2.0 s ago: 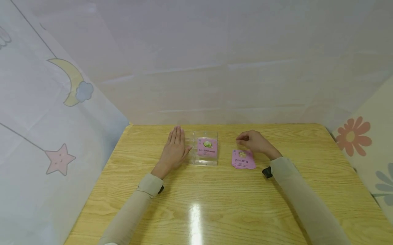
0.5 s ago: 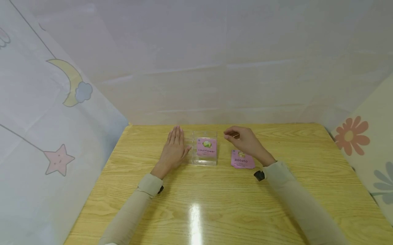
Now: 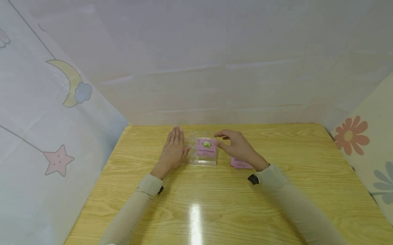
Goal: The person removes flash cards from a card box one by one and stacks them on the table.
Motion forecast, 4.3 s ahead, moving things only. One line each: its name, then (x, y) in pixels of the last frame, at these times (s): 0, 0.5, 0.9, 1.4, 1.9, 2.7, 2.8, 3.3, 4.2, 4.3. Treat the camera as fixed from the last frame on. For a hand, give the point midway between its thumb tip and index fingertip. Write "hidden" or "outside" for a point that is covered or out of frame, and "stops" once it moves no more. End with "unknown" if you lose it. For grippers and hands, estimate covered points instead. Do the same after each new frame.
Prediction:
right hand: (219, 141) (214, 141) (209, 144) stops

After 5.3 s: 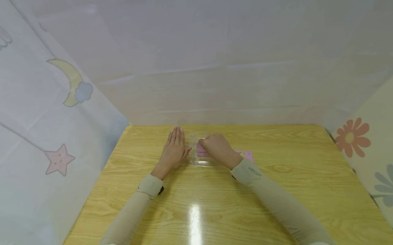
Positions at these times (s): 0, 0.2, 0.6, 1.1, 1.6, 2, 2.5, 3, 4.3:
pink cauliflower flash card: (203, 150) (203, 150) (204, 149) (206, 148) (206, 147) (208, 144) (211, 143) (216, 145) (235, 152)
right hand: (207, 145) (206, 146) (208, 146) (211, 145) (212, 143) (209, 137) (214, 134) (220, 135) (240, 140)

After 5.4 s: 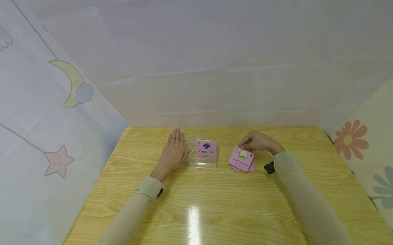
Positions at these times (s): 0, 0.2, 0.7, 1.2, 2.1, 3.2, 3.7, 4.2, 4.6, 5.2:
right hand: (245, 148) (244, 149) (244, 149) (242, 150) (241, 147) (236, 141) (229, 141) (224, 141) (220, 142) (213, 144)

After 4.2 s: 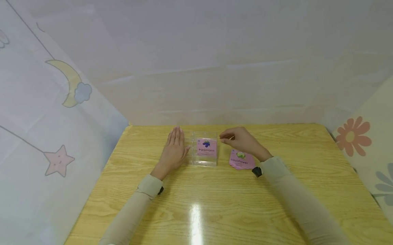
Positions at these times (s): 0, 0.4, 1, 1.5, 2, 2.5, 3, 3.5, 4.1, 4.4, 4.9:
right hand: (224, 140) (220, 141) (213, 143) (209, 145) stops

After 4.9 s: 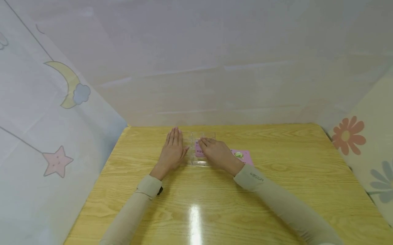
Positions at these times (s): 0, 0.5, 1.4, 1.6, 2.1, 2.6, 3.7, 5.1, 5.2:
pink eggplant flash card: (200, 149) (200, 149) (202, 150) (202, 150) (203, 150) (204, 148) (206, 142) (218, 146) (219, 145)
right hand: (205, 147) (206, 145) (204, 146) (205, 148) (206, 147) (206, 141) (208, 135) (222, 135) (223, 136)

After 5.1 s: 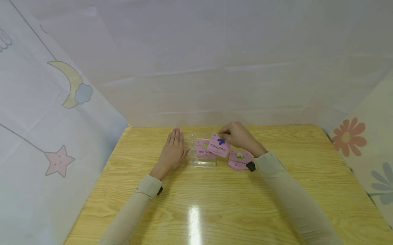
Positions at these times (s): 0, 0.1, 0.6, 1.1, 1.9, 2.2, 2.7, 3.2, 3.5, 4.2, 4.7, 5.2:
pink eggplant flash card: (219, 146) (220, 146) (225, 148) (231, 151) (238, 156) stops
right hand: (223, 136) (224, 136) (230, 138) (236, 141) (241, 145) (241, 146) (242, 146) (242, 148) (241, 148) (240, 146) (238, 143) (235, 140)

